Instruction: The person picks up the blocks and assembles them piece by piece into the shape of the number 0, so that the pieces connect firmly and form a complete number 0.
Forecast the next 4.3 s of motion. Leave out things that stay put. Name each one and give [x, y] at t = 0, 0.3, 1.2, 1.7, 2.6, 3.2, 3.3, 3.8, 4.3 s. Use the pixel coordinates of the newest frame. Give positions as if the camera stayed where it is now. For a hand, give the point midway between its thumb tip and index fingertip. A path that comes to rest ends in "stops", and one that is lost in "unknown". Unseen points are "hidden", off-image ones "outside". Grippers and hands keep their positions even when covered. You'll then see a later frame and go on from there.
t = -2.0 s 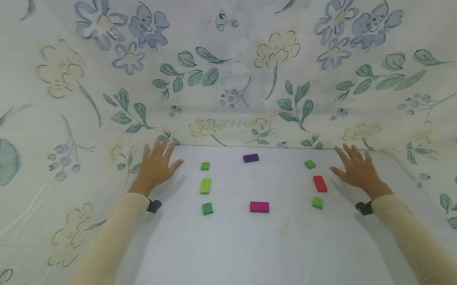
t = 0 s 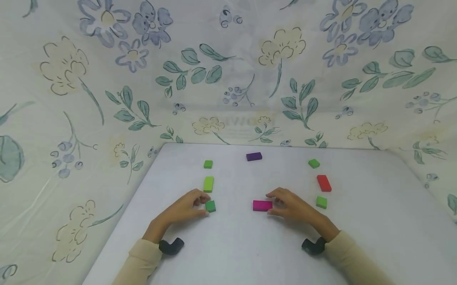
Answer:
dark green square block: [211, 206] [212, 205] [234, 206] [239, 207] stops
magenta rectangular block: [263, 206] [263, 206] [257, 211] [255, 216] stops
left hand: [198, 205] [199, 205] [221, 205] [227, 208] stops
right hand: [255, 203] [254, 207] [247, 211] [247, 216] [246, 217] [247, 217] [246, 218] [246, 212] [273, 194]

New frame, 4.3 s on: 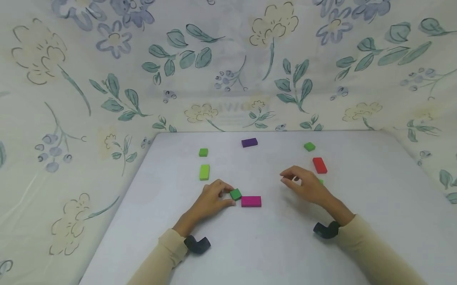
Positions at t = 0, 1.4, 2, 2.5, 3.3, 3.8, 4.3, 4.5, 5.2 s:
light green square block: [321, 183] [317, 183] [316, 181] [302, 179] [272, 182] [267, 189] [266, 192] stops
right hand: [269, 178] [309, 184] [308, 182] [294, 180] [263, 184] [259, 190] [257, 192] stops

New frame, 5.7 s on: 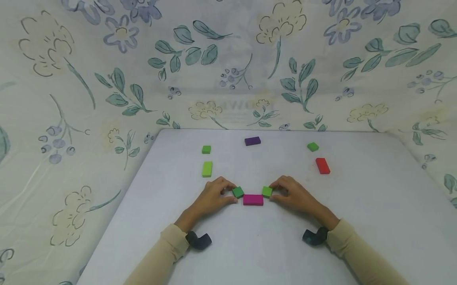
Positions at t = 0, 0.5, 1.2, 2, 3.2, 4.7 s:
red rectangular block: [323, 165] [323, 165] [323, 165] [323, 165] [310, 163] [270, 173]
right hand: [258, 192] [258, 192] [294, 171] [311, 164] [300, 164] [260, 173]

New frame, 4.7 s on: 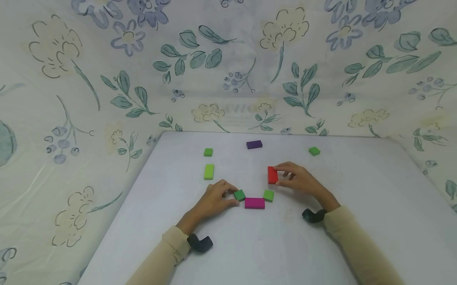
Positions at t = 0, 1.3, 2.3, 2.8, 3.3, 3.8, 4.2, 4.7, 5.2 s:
left hand: [227, 196] [227, 195] [227, 196] [227, 195] [226, 193] [218, 183] [196, 173] stops

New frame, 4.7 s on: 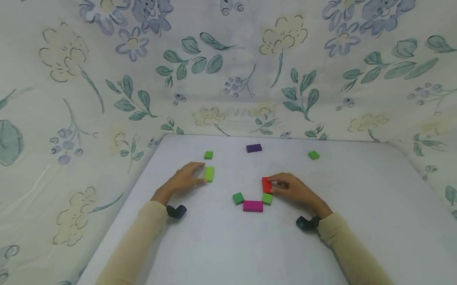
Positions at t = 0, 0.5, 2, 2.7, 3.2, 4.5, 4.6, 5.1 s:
lime rectangular block: [209, 174] [209, 174] [222, 175] [232, 179] [234, 182] stops
left hand: [194, 171] [196, 173] [209, 174] [219, 179] [221, 181] stops

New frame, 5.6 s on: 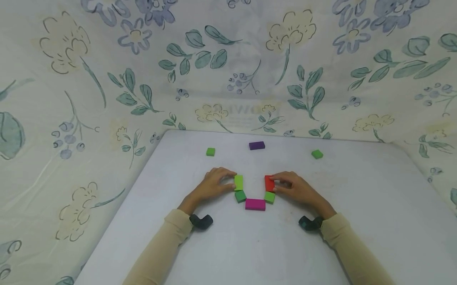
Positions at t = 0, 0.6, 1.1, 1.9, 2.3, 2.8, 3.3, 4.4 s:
left hand: [225, 179] [224, 179] [224, 180] [225, 180] [222, 176] [201, 159] [195, 150] [197, 150]

